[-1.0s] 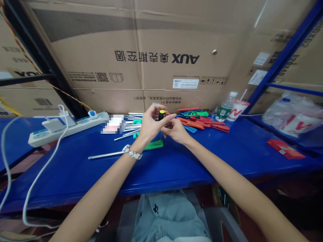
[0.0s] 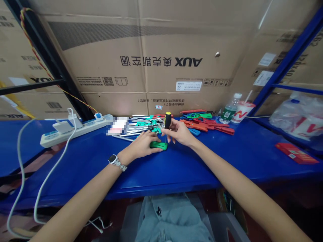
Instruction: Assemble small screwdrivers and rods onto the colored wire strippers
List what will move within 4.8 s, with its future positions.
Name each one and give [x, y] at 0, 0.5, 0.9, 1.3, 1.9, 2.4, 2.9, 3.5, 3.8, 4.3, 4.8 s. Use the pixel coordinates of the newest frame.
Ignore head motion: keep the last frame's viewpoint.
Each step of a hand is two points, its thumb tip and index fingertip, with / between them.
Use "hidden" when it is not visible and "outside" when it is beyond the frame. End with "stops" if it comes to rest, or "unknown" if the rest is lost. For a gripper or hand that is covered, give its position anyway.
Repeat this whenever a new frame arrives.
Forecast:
black and yellow screwdriver: [167, 126] [175, 120] [174, 142] [176, 148] stops
green handle with metal rod: [155, 145] [155, 148] [154, 152] [160, 129] [157, 114] [164, 114] [158, 115] stops
red handle shell half: hidden hidden hidden hidden hidden hidden hidden [170, 126] [152, 145] [156, 152] [156, 152]
red handle shell half: hidden hidden hidden hidden hidden hidden hidden [171, 123] [152, 141] [152, 136] [148, 130]
left hand: [162, 150]/[161, 144] [163, 154]/[161, 143] [155, 155]/[155, 150] [161, 132]/[164, 126] [148, 114]/[151, 115] [163, 113]/[164, 112] [184, 113]/[185, 111] [162, 125]/[161, 126] [145, 147]/[147, 145] [145, 136]/[147, 135] [136, 127]/[136, 132]
right hand: [161, 132]/[164, 129] [169, 120]/[173, 124] [170, 146]/[176, 146] [165, 133]/[161, 127] [165, 115]/[163, 114] [180, 114]/[174, 112] [198, 112]/[192, 110] [175, 128]/[172, 127] [157, 146]/[153, 143] [160, 136]/[155, 135] [162, 145]/[166, 138]

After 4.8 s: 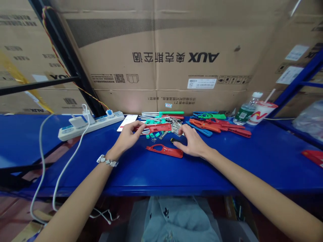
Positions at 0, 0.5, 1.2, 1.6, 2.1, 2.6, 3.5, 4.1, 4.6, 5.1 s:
red handle shell half: [159, 128] [162, 135] [177, 131] [178, 135] stops
left hand: [147, 125]/[146, 130] [150, 129]/[148, 135] [151, 127]/[152, 127] [152, 127]/[153, 125] [156, 118]/[156, 118] [152, 116]/[152, 117] [158, 121]/[159, 119] [155, 121]/[159, 120] [155, 117]/[158, 116] [155, 118]/[158, 117]
right hand: [172, 144]/[176, 137] [175, 133]/[176, 135] [182, 133]/[181, 134] [173, 129]/[174, 128] [168, 125]/[170, 117] [166, 118]/[163, 117] [169, 122]/[166, 120] [172, 118]/[168, 119] [171, 121]/[168, 121] [172, 118]/[173, 120]

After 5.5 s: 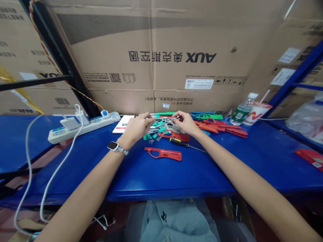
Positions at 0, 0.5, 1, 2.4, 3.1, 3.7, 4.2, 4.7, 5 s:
metal rod with wire: hidden [151, 116] [151, 123] [151, 125] stops
left hand: [154, 121]/[155, 120] [156, 121]/[160, 118] [155, 125]/[160, 123] [159, 125]/[161, 124] [161, 128]/[162, 126] [161, 129]/[163, 128] [161, 129]/[165, 128] [162, 130]/[163, 127] [162, 128]/[169, 121]
right hand: [173, 119]/[172, 119] [163, 132]/[164, 115] [166, 123]/[167, 125] [167, 125]/[164, 126] [166, 127]/[163, 127] [164, 129]/[163, 130] [164, 130]/[163, 132] [164, 129]/[164, 130] [164, 125]/[166, 128]

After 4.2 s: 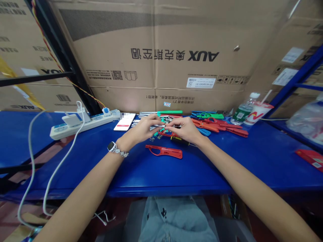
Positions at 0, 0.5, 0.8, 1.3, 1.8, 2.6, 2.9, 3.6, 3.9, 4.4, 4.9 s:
metal rod with wire: [153, 126] [153, 126] [154, 124] [154, 124] [155, 126] [153, 126] [152, 127] [148, 135] [147, 134] [142, 140] [137, 146]
left hand: [162, 127]/[166, 126] [163, 127]/[164, 125] [163, 126]/[170, 119] [164, 127]/[170, 123] [165, 126]/[169, 121] [164, 123]/[157, 130] [159, 123]/[155, 128] [155, 138]/[155, 139] [154, 134]/[155, 135] [152, 145]/[156, 144] [150, 151]/[153, 150]
right hand: [165, 128]/[164, 129] [165, 127]/[165, 128] [165, 123]/[167, 126] [164, 122]/[172, 126] [164, 117]/[170, 126] [165, 122]/[165, 127] [167, 130]/[166, 129] [171, 143]/[166, 137] [171, 136]/[167, 134] [166, 148]/[164, 146] [168, 151]/[166, 151]

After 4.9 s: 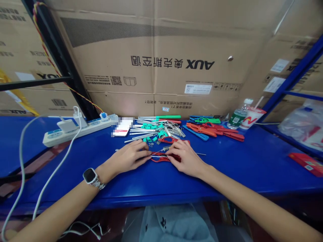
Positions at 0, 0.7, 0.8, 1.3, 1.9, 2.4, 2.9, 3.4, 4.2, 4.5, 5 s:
red handle shell half: [163, 158] [162, 159] [162, 159] [166, 159] [164, 155] [162, 154] [160, 151] [161, 151] stops
metal rod with wire: [136, 153] [134, 154] [134, 154] [134, 154] [132, 151] stops
left hand: [150, 157]/[153, 156] [156, 158]/[161, 156] [157, 159]/[161, 158] [158, 158]/[163, 156] [160, 153]/[159, 156] [162, 149]/[158, 154] [155, 153]/[155, 154] [157, 152]/[155, 154] [161, 154]/[156, 159] [161, 154]/[156, 158] [161, 154]/[159, 156]

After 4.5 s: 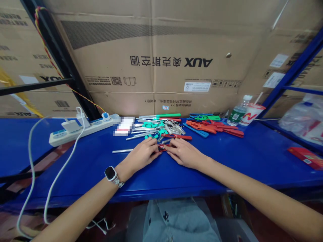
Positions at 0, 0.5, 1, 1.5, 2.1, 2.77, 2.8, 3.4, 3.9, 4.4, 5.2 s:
metal rod with wire: [131, 150] [133, 149] [132, 149] [135, 148] [142, 139] [139, 146] [139, 146] [137, 145] stops
left hand: [161, 151]/[157, 155] [162, 151]/[160, 153] [162, 151]/[159, 153] [162, 152]/[160, 154] [168, 143]/[167, 144] [156, 150]/[158, 145] [154, 150]/[157, 146] [150, 148]/[155, 147] [157, 148]/[160, 142] [165, 153]/[163, 147] [165, 153]/[163, 149]
right hand: [168, 153]/[164, 149] [169, 154]/[162, 149] [167, 142]/[166, 142] [170, 141]/[167, 142] [172, 138]/[169, 141] [172, 138]/[169, 141] [172, 138]/[169, 141] [171, 140]/[169, 144] [172, 140]/[169, 142] [170, 144]/[171, 146] [174, 150]/[170, 147]

